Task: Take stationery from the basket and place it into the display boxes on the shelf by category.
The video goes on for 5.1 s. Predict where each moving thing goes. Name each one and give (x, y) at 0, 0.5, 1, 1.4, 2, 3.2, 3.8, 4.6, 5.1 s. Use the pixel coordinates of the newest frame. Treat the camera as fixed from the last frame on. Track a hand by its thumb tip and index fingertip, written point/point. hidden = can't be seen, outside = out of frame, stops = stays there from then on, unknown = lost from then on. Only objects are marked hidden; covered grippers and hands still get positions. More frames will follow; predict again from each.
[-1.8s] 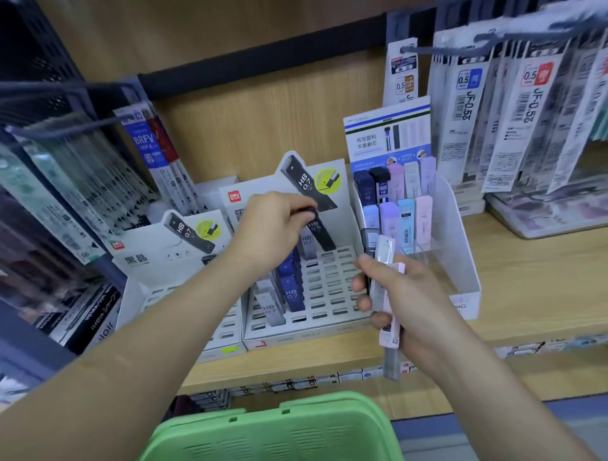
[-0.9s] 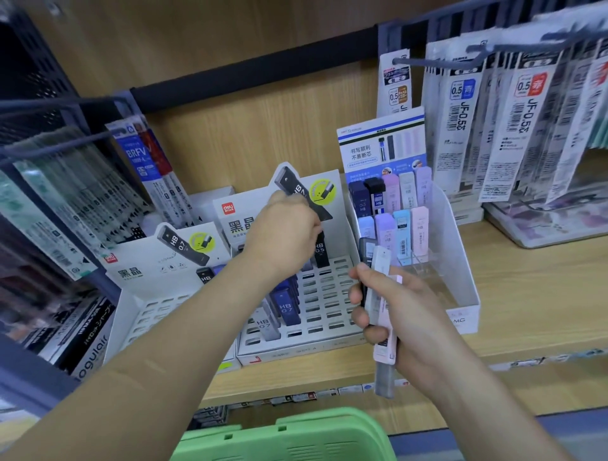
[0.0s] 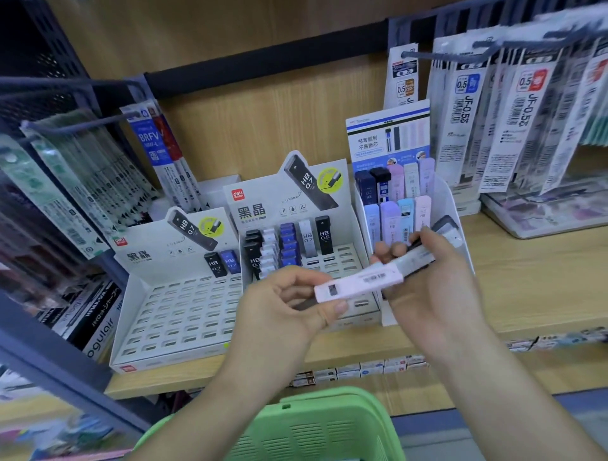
pink lead case: (359, 283) (339, 259) (338, 268) (398, 223) (424, 211) (424, 221) stops
black HB 0.7 lead case: (440, 231) (373, 248) (412, 236) (465, 231) (543, 242) (506, 218) (418, 204) (222, 228) (207, 272)
gray HB 0.7 lead case: (404, 266) (330, 301) (397, 297) (433, 282) (492, 259) (478, 256) (441, 267) (362, 276) (323, 290)
pale gray MONO lead case: (445, 244) (384, 256) (422, 243) (469, 236) (558, 240) (507, 235) (452, 236) (385, 272) (339, 283)
left hand: (348, 305)/(336, 283) (328, 271)/(339, 286) (314, 265)/(324, 265) (378, 213)/(398, 189) (432, 188)/(434, 182) (451, 178)/(445, 192) (393, 187)/(401, 177) (207, 204)/(219, 200) (196, 261)/(203, 250)
right hand: (411, 229)/(410, 240) (337, 253)/(341, 265) (366, 243)/(384, 263) (418, 232)/(419, 245) (512, 218)/(491, 223) (463, 232)/(458, 243) (414, 235)/(410, 245) (346, 265)/(324, 254) (306, 267)/(283, 276)

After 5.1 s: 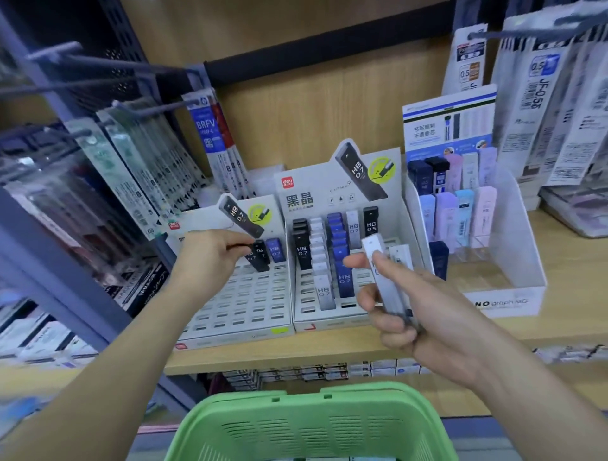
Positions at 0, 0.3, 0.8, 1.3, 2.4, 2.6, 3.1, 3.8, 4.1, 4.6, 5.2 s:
gray HB 0.7 lead case: (385, 278) (381, 284) (371, 289) (347, 238) (355, 236) (357, 234) hidden hidden hidden hidden hidden
pale gray MONO lead case: (403, 271) (399, 277) (388, 277) (417, 256) (457, 253) (453, 258) (436, 253) (382, 252) (353, 240) (413, 196) (483, 157)
left hand: (245, 247)/(251, 237) (251, 249)/(256, 240) (358, 247)/(375, 236) (326, 220)/(331, 217) (351, 213)/(358, 216) (356, 205)/(358, 212) (430, 286)/(425, 263) (362, 246)/(361, 225) (340, 226)/(332, 221) (390, 181)/(398, 164) (467, 136)/(480, 120)
right hand: (367, 254)/(341, 262) (366, 264)/(337, 269) (349, 274)/(327, 283) (378, 243)/(368, 258) (447, 219)/(419, 231) (451, 223)/(415, 232) (423, 236)/(426, 234) (391, 264)/(384, 259) (392, 259)/(382, 262) (512, 255)/(515, 216) (523, 250)/(511, 219)

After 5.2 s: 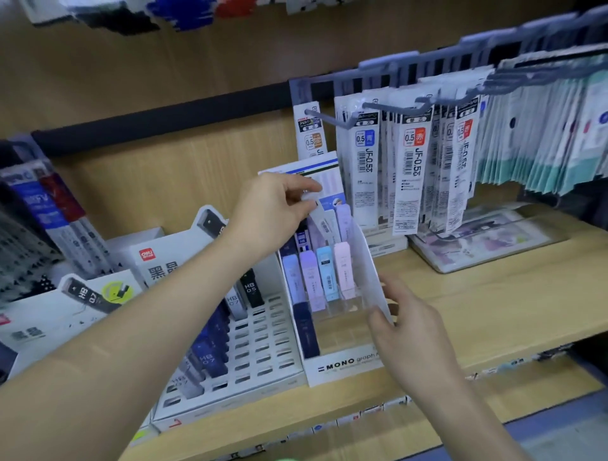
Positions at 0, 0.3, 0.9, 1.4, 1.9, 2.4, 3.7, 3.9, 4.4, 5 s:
pale gray MONO lead case: (322, 221) (330, 222) (330, 226) stops
left hand: (312, 200)/(322, 186) (320, 207)/(329, 192) (329, 210)/(319, 202) (339, 217)/(329, 204) (276, 270)/(256, 299) outside outside outside outside outside
right hand: (374, 303)/(363, 273) (374, 297)/(365, 268) (374, 289)/(366, 261) (371, 287)/(365, 259) (342, 305)/(325, 307) outside outside outside outside outside

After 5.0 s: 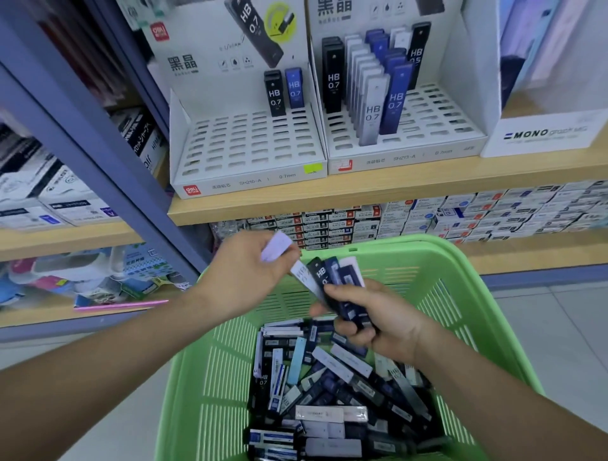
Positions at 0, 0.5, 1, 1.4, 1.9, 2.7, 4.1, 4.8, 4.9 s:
lavender lead case: (275, 247) (214, 110) (300, 19) (446, 65) (520, 53) outside outside stops
gray HB 0.7 lead case: (307, 278) (277, 144) (367, 90) outside outside outside outside outside outside
black HB 0.7 lead case: (325, 282) (306, 182) (381, 23) outside outside outside outside outside outside
navy lead case: (335, 276) (321, 167) (402, 35) outside outside hidden outside outside outside
navy lead case: (352, 290) (349, 173) (434, 79) outside outside outside outside outside outside
pale pink lead case: (351, 267) (348, 147) outside outside outside outside outside outside outside
left hand: (296, 249)/(291, 263) (259, 96)/(270, 103) outside/(358, 12) (514, 30)/(516, 80) outside outside outside outside outside
right hand: (324, 293)/(315, 296) (287, 202)/(304, 199) (352, 77)/(344, 86) outside/(494, 26) outside outside outside outside outside

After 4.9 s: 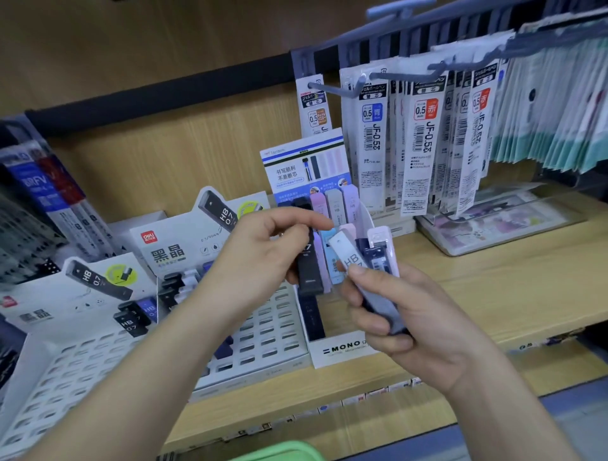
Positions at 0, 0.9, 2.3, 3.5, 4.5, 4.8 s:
gray HB 0.7 lead case: (365, 278) (230, 240) (232, 293) hidden hidden hidden
black HB 0.7 lead case: (308, 263) (245, 289) (278, 283) (301, 287) hidden hidden
navy lead case: (366, 252) (290, 299) (303, 290) (369, 266) (257, 309) (206, 301)
navy lead case: (380, 263) (305, 301) (315, 302) (394, 290) (297, 305) (285, 315)
pale pink lead case: (383, 242) (306, 271) (320, 269) (408, 251) (297, 273) (284, 281)
left hand: (308, 227)/(334, 230) (186, 219)/(195, 229) (230, 268)/(237, 269) (300, 266)/(306, 251) (243, 280)/(246, 275) (169, 280)/(177, 275)
right hand: (339, 280)/(346, 280) (261, 318)/(261, 305) (278, 295)/(280, 292) (359, 257)/(351, 255) (244, 305)/(252, 299) (245, 303)/(244, 308)

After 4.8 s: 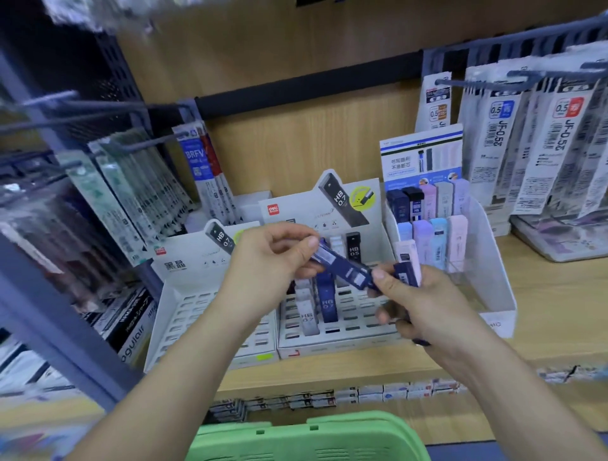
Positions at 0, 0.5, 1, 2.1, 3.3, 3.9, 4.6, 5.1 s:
black HB 0.7 lead case: hidden (349, 271) hidden (498, 242) (356, 227) (237, 265) (241, 290) (239, 290)
navy lead case: (340, 265) (342, 257) (382, 254) (428, 294) (420, 291) stops
navy lead case: (408, 287) (384, 320) (412, 310) (513, 291) (455, 278) (361, 302) (337, 317) (334, 301)
pale pink lead case: (409, 257) (392, 262) (416, 253) (542, 239) (476, 246) (379, 276) (352, 290) (368, 299)
left hand: (315, 242)/(320, 240) (332, 263)/(318, 257) (368, 259)/(380, 251) (433, 284)/(438, 272) (343, 219)/(351, 212) (222, 248)/(234, 241) (239, 282)/(239, 276) (359, 332)/(351, 296)
right hand: (370, 272)/(366, 278) (346, 267)/(347, 276) (377, 248)/(364, 259) (489, 241)/(492, 250) (443, 249)/(425, 243) (344, 280)/(331, 288) (324, 305)/(302, 312) (333, 282)/(319, 290)

